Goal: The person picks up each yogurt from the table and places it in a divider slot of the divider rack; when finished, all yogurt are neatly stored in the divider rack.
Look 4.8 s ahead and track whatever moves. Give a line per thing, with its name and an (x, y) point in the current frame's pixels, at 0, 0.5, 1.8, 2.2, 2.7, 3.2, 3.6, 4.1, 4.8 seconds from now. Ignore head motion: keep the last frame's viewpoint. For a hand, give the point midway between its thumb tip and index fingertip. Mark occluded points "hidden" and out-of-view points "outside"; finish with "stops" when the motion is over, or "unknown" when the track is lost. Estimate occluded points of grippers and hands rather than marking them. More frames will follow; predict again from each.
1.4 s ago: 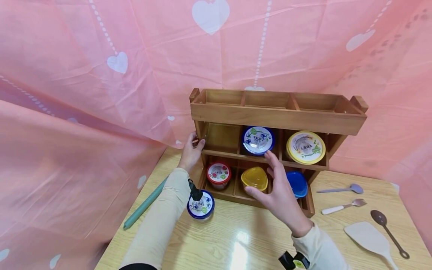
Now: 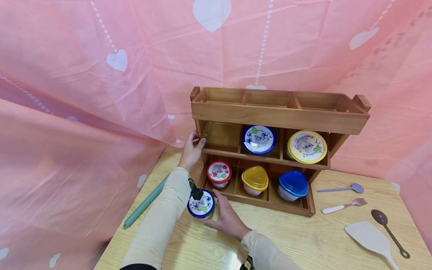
yogurt cup with blue-rimmed lid: (201, 204) (200, 204) (224, 207) (235, 207) (240, 195) (235, 171) (222, 146) (217, 134) (217, 134)
right hand: (216, 205) (210, 203) (233, 206) (245, 207) (249, 196) (244, 171) (232, 147) (227, 131) (226, 133)

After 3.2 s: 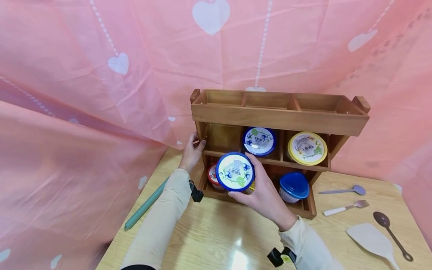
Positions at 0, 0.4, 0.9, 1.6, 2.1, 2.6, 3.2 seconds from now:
yogurt cup with blue-rimmed lid: (235, 173) (222, 148) (218, 136) stops
right hand: (244, 173) (232, 148) (227, 133) (226, 134) (226, 139) (229, 150) (242, 188)

